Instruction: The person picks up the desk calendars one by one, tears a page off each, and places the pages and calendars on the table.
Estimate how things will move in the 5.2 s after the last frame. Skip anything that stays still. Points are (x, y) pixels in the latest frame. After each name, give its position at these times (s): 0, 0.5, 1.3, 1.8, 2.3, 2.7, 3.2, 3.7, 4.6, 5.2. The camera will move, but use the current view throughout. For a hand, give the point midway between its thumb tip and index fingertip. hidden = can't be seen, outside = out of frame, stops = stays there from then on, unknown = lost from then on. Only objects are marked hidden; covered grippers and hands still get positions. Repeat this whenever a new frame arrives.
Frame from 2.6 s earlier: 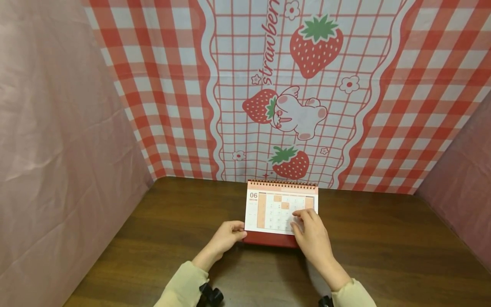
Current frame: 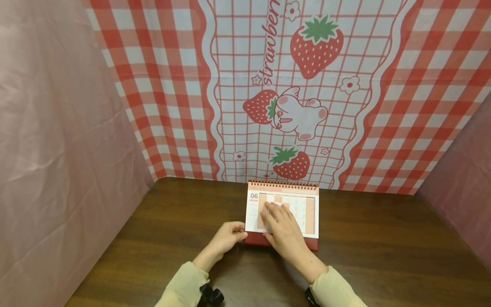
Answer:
right hand: (267, 222) (267, 221) (267, 222) (268, 222) (272, 220) (271, 218) (271, 219) (271, 219) (275, 218) (276, 215)

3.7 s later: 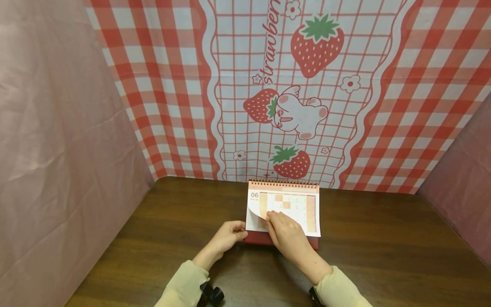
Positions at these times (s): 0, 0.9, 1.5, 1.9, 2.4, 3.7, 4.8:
right hand: (271, 218) (275, 217) (276, 214) (276, 210) (273, 206) (268, 205) (268, 207)

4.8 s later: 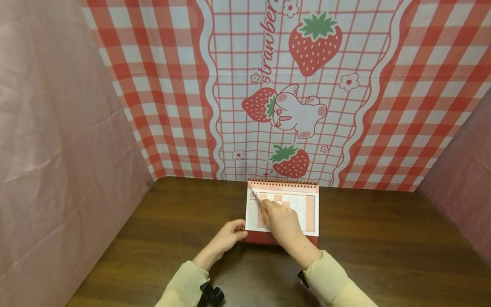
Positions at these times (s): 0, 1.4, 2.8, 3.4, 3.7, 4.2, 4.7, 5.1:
left hand: (253, 231) (260, 213) stops
right hand: (267, 207) (270, 208) (274, 205) (274, 205) (277, 204) (278, 204) (281, 205) (285, 205)

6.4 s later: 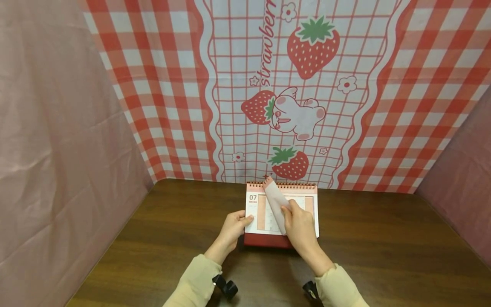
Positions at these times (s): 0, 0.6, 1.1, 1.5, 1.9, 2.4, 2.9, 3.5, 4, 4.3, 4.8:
right hand: (288, 208) (290, 208) (292, 209) (294, 209) (295, 209) (296, 208) (298, 207) (298, 206) (297, 208) (299, 207) (304, 204)

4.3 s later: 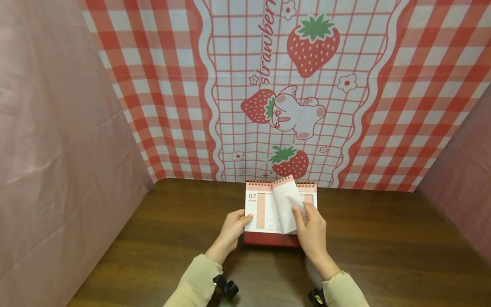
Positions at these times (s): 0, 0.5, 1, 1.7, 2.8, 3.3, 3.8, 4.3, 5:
white June calendar page: (292, 206) (292, 206) (293, 206) (294, 206) (294, 206) (296, 205) (299, 206) (299, 206) (303, 206)
right hand: (299, 206) (304, 203) (306, 202) (310, 200) (310, 201) (312, 202) (315, 211) stops

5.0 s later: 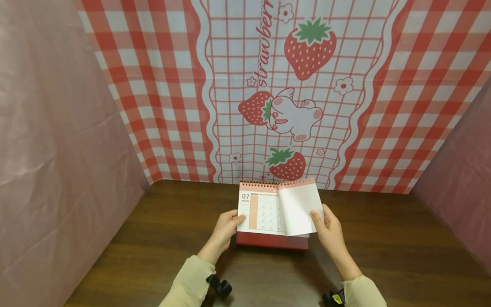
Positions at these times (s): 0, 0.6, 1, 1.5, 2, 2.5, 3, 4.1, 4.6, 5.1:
right hand: (315, 210) (319, 207) (319, 208) (324, 207) (322, 206) (322, 212) (321, 209) (318, 209) (321, 206) (322, 203)

